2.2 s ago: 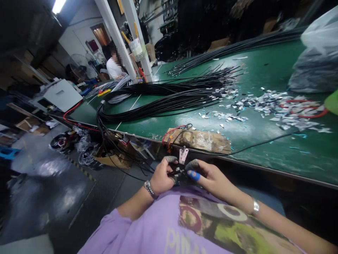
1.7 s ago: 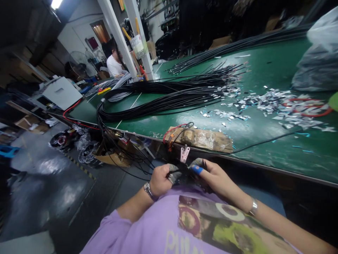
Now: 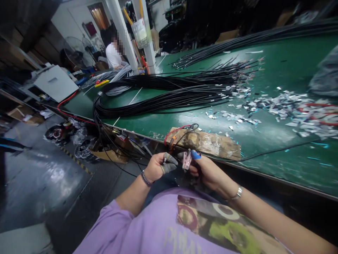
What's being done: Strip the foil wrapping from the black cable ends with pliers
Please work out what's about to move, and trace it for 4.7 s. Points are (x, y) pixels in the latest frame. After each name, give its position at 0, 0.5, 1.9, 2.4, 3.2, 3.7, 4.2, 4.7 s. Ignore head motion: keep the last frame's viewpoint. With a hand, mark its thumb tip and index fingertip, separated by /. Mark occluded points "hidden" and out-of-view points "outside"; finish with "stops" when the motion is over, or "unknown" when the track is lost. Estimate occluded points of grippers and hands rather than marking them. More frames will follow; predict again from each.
small black pliers with red strap: (193, 159) (195, 160) (231, 115) (241, 109) (253, 105) (248, 108) (249, 106) (230, 117)
black cable with foil-wrapped end: (174, 159) (177, 161) (189, 112) (221, 111) (219, 113) (221, 114) (223, 109) (213, 104)
left hand: (178, 167)/(175, 164) (182, 171)/(176, 167) (207, 98)/(208, 99) (223, 117)/(221, 116) (220, 117)/(213, 121) (222, 118)/(215, 122) (231, 113)/(220, 117) (218, 107)/(216, 107)
right hand: (191, 150)/(191, 164) (191, 149)/(192, 165) (229, 116)/(223, 118) (229, 109)/(226, 112) (234, 104)/(237, 115) (233, 110)/(239, 119) (232, 110)/(235, 117) (221, 115)/(226, 122)

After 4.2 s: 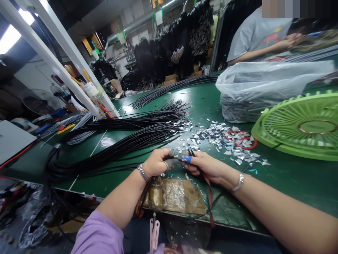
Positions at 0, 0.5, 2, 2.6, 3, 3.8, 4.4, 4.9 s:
small black pliers with red strap: (191, 154) (181, 165) (190, 153) (187, 155) (189, 160) (194, 153) (192, 152) (190, 148)
black cable with foil-wrapped end: (173, 157) (166, 150) (172, 156) (173, 159) (174, 165) (174, 154) (173, 154) (165, 148)
left hand: (180, 161)/(175, 164) (171, 152)/(169, 152) (174, 160)/(172, 160) (173, 161)/(171, 162) (174, 168)/(173, 171) (182, 157)/(175, 158) (181, 158)/(175, 155) (171, 150)/(173, 147)
right hand: (179, 160)/(186, 163) (172, 166)/(180, 169) (177, 156)/(181, 159) (179, 162)/(183, 164) (182, 167)/(190, 172) (179, 156)/(184, 157) (180, 157)/(184, 159) (187, 151)/(183, 154)

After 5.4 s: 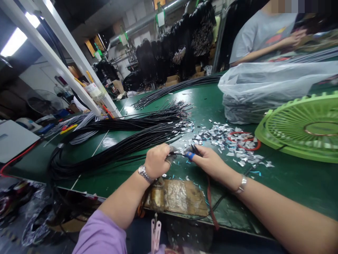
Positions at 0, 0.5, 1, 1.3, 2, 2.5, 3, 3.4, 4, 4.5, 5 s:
small black pliers with red strap: (193, 150) (197, 147) (187, 151) (185, 152) (188, 152) (186, 152) (188, 153) (186, 154) (190, 150) (186, 156) (190, 154)
black cable with foil-wrapped end: (173, 153) (174, 154) (163, 149) (166, 150) (165, 151) (169, 152) (165, 149) (167, 151) (174, 155) stops
left hand: (173, 155)/(173, 153) (178, 156)/(172, 160) (174, 151)/(168, 153) (180, 150)/(172, 155) (174, 152)/(171, 155) (180, 153)/(173, 156) (175, 152)/(169, 155) (175, 154)/(171, 158) (172, 157)/(171, 159) (167, 159)/(170, 157) (167, 160)/(170, 158)
right hand: (182, 153)/(191, 158) (187, 147)/(189, 154) (182, 153)/(177, 150) (182, 154)/(179, 155) (183, 154)/(182, 155) (188, 154)/(186, 159) (184, 154)/(178, 153) (186, 155)/(177, 157) (182, 148)/(185, 159) (176, 159)/(182, 164) (178, 158)/(182, 160)

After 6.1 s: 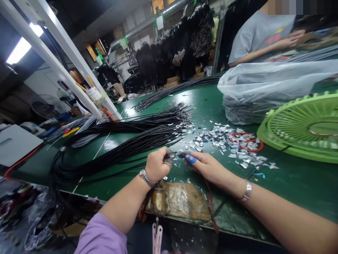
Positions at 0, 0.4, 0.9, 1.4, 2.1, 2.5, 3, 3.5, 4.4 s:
black cable with foil-wrapped end: (172, 155) (172, 156) (172, 157) (172, 156) (166, 153) (169, 155) (173, 158) (173, 159) (175, 162)
left hand: (169, 157)/(171, 157) (169, 159)/(171, 159) (170, 158)/(171, 159) (170, 157)/(172, 157) (177, 158)/(169, 158) (182, 159)/(174, 162) (175, 159)/(172, 163) (178, 162)/(173, 166) (185, 168)/(179, 169)
right hand: (183, 156)/(185, 166) (181, 156)/(185, 168) (181, 156)/(185, 168) (181, 155)/(187, 169) (184, 158)/(189, 169) (181, 158)/(183, 159) (183, 161)/(188, 161) (187, 159)/(193, 163) (185, 166)/(190, 167)

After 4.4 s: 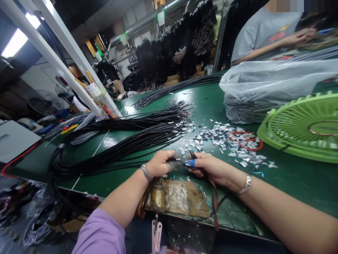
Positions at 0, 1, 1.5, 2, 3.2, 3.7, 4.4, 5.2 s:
small black pliers with red strap: (192, 157) (188, 172) (192, 153) (188, 153) (192, 151) (192, 152) (191, 156) (189, 155)
black cable with foil-wrapped end: (175, 159) (164, 149) (171, 151) (167, 152) (174, 155) stops
left hand: (185, 166)/(179, 167) (173, 149)/(170, 152) (182, 152)/(175, 156) (180, 152)/(174, 155) (181, 157)/(177, 158) (176, 158)/(175, 159) (169, 160)/(171, 155) (169, 161)/(172, 156)
right hand: (185, 164)/(190, 165) (184, 177)/(189, 179) (187, 154)/(185, 155) (185, 156)/(182, 154) (183, 152)/(187, 156) (183, 155)/(186, 158) (186, 157)/(186, 159) (186, 156)/(188, 162)

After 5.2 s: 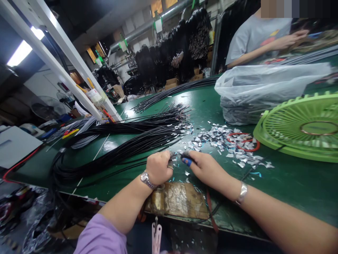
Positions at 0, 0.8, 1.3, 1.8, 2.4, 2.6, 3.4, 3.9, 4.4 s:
small black pliers with red strap: (188, 157) (189, 158) (194, 156) (192, 159) (199, 153) (198, 154) (194, 154) (193, 153) (189, 159)
left hand: (168, 164)/(171, 158) (170, 161)/(174, 164) (184, 161)/(177, 166) (181, 166)/(176, 164) (185, 159)/(174, 162) (186, 161)/(177, 164) (184, 160)/(176, 162) (186, 165)/(179, 165) (186, 164)/(177, 166)
right hand: (185, 158)/(187, 164) (183, 163)/(190, 168) (183, 158)/(187, 160) (182, 162)/(188, 163) (185, 154)/(187, 162) (184, 154)/(185, 164) (184, 154)/(184, 162) (181, 152)/(184, 163) (187, 159)/(180, 153)

